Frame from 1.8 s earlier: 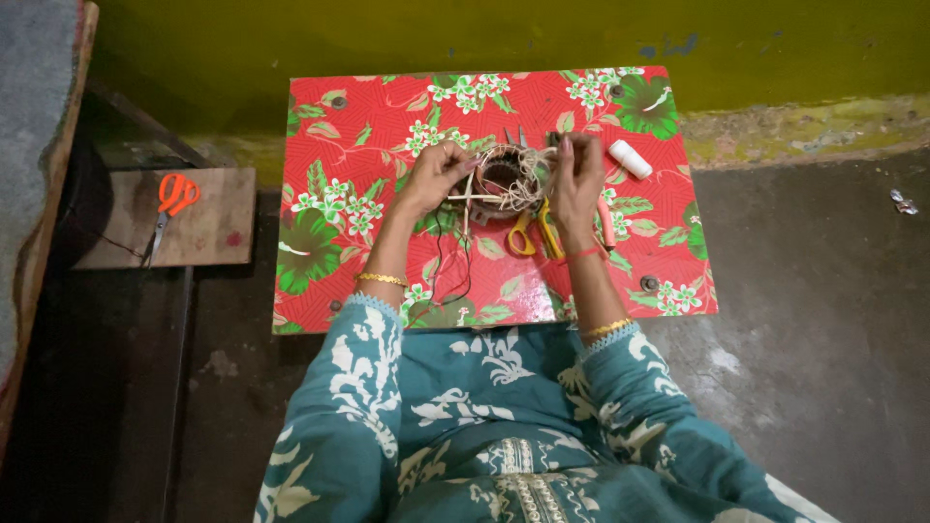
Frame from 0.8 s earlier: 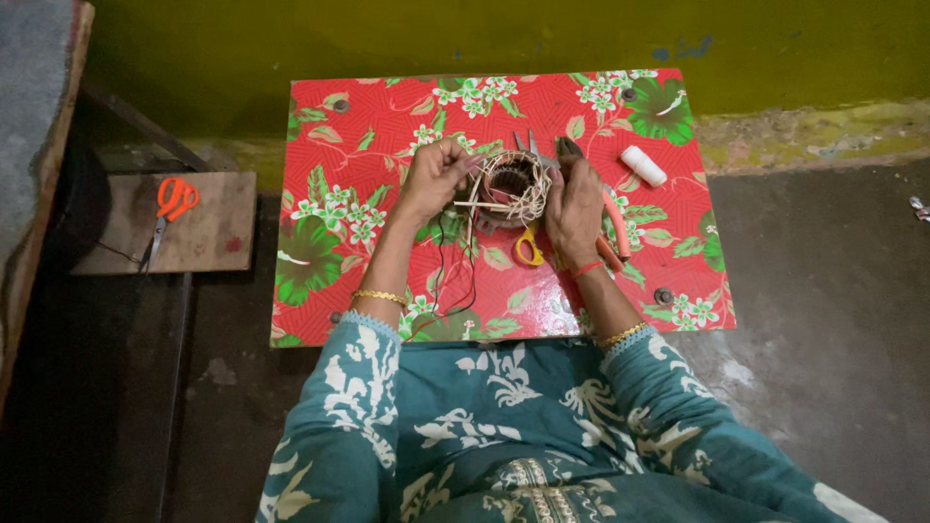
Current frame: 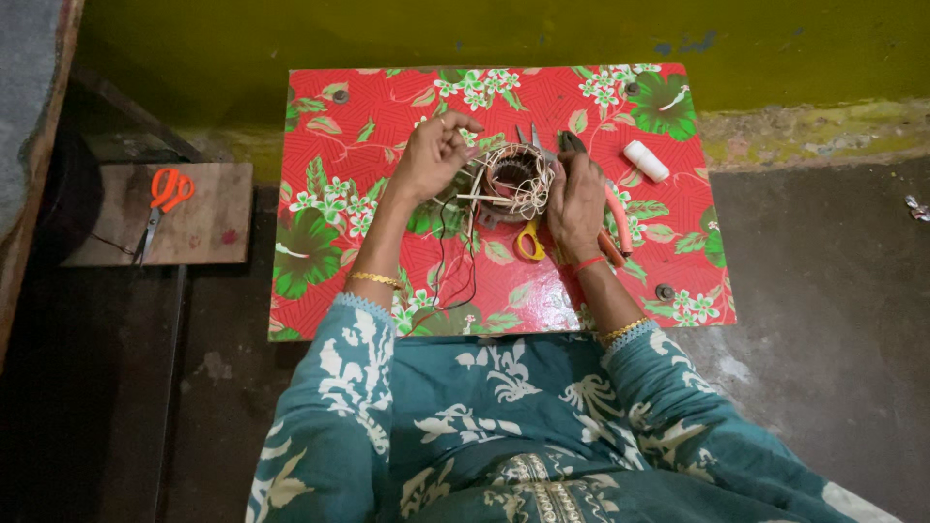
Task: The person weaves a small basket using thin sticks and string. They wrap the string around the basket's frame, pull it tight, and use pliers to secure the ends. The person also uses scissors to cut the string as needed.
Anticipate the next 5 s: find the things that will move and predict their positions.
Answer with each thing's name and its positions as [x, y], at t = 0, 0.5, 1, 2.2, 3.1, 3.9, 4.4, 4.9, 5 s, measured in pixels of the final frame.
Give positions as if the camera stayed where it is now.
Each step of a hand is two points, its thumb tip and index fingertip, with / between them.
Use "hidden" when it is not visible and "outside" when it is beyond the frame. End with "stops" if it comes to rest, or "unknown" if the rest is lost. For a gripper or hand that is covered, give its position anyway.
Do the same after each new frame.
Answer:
beige string: [526, 189] [526, 183] [526, 182] [524, 188] [462, 175] [484, 178] [444, 176] [431, 186] [435, 184]
left hand: [475, 151]/[477, 131] [469, 162]/[457, 170] [461, 138]/[461, 108] [470, 188]/[470, 169] [377, 152]/[375, 152] [465, 185]/[467, 185] [404, 159]/[403, 166] [365, 172]/[363, 182] [367, 179]/[366, 186]
right hand: [557, 164]/[564, 160] [558, 163]/[563, 163] [559, 162]/[563, 164] [556, 161]/[562, 161] [556, 160]/[560, 160] [553, 160]/[558, 161] [553, 160]/[559, 162] [562, 156]/[560, 153] [541, 160]/[545, 153]

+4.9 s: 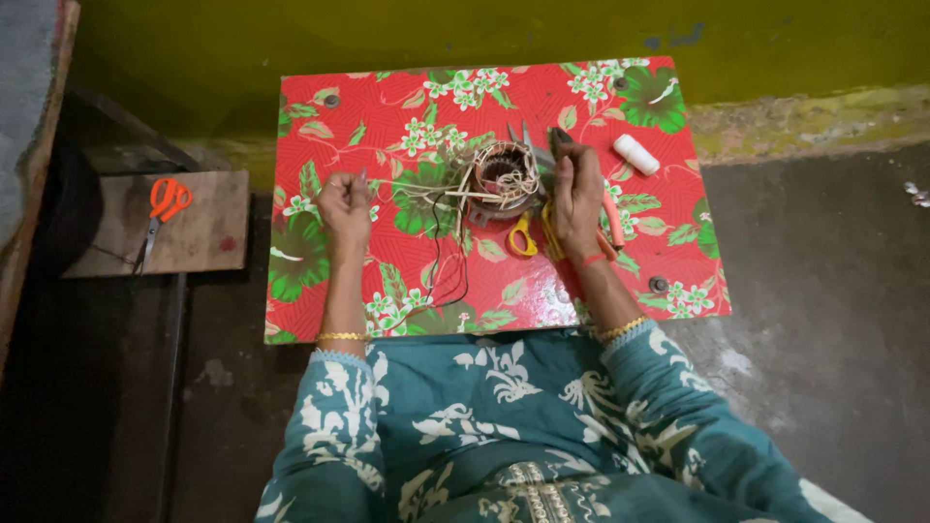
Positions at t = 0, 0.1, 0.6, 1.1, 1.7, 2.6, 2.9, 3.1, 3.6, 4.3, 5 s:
beige string: [429, 189] [432, 188] [428, 187] [430, 187] [426, 188] [442, 191] [463, 189] [462, 189] [418, 180] [455, 187] [423, 182]
left hand: [362, 176]/[361, 186] [364, 183]/[364, 191] [348, 186]/[350, 194] [336, 187]/[341, 194] [339, 191]/[343, 195] [411, 186]/[407, 179] [451, 200]/[460, 174] [452, 207]/[460, 173] [356, 177]/[355, 173] [440, 191]/[441, 178] [359, 169]/[361, 174]
right hand: [559, 157]/[557, 153] [537, 162]/[541, 154] [592, 120]/[593, 130] [537, 158]/[551, 145] [608, 137]/[615, 132] [586, 149]/[602, 136] [562, 174]/[574, 158] stops

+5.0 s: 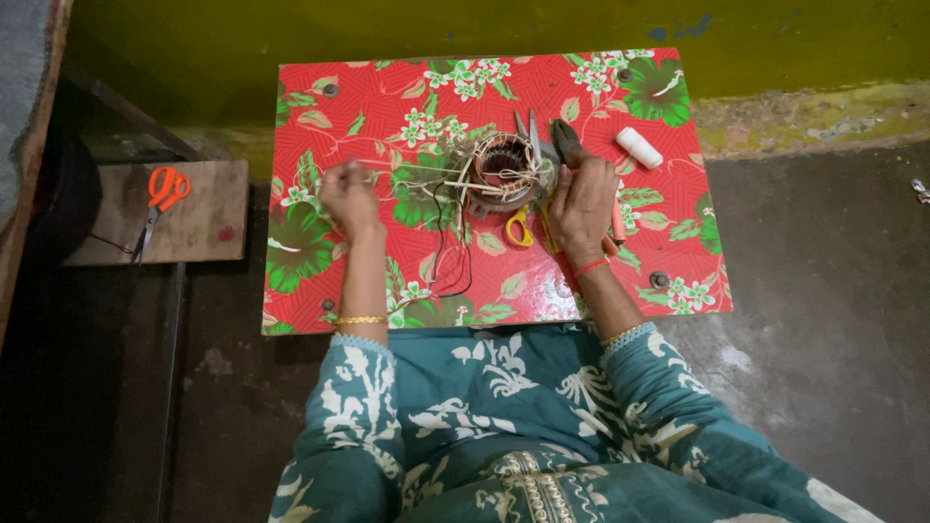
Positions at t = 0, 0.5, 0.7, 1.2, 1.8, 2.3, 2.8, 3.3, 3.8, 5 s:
beige string: [418, 174] [449, 179] [457, 179] [413, 168] [411, 184] [452, 179] [432, 167] [259, 137] [449, 161] [460, 160]
left hand: [354, 160]/[356, 166] [430, 178]/[429, 172] [448, 196]/[451, 178] [339, 149]/[343, 160] [364, 168]/[358, 154] [449, 187]/[451, 173] [408, 158]/[408, 165] [220, 129]/[234, 138] [427, 162]/[404, 133] [425, 165]/[400, 145]
right hand: [564, 167]/[572, 157] [561, 167]/[571, 155] [563, 166]/[574, 157] [562, 168]/[572, 162] [562, 166]/[569, 163] [559, 168]/[570, 162] [558, 168]/[567, 166] [557, 169]/[566, 168] [555, 166]/[564, 163] [479, 155]/[490, 149]

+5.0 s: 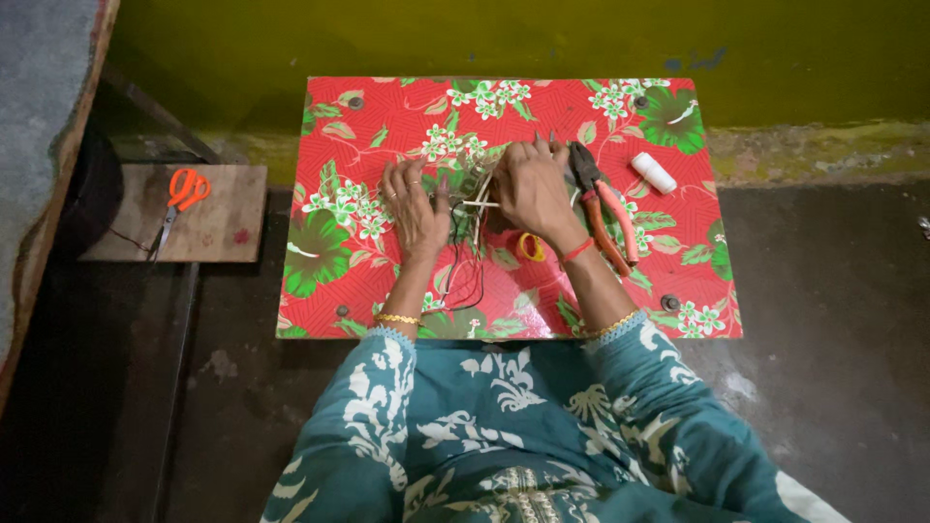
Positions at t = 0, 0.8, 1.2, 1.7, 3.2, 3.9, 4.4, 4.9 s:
beige string: [480, 177] [483, 175] [485, 173] [496, 169] [526, 169] [504, 159] [521, 137] [529, 128]
left hand: [445, 181]/[422, 160] [446, 182]/[424, 164] [446, 180]/[425, 167] [444, 179]/[424, 167] [495, 173]/[487, 186] [449, 147]/[442, 152] [502, 137]/[501, 130] [485, 135]/[482, 139]
right hand: [499, 173]/[510, 167] [504, 171]/[516, 171] [508, 173]/[523, 168] [517, 160]/[522, 153] [574, 124]/[565, 132] [602, 118]/[596, 124] [541, 129]/[542, 149] [583, 107]/[575, 129]

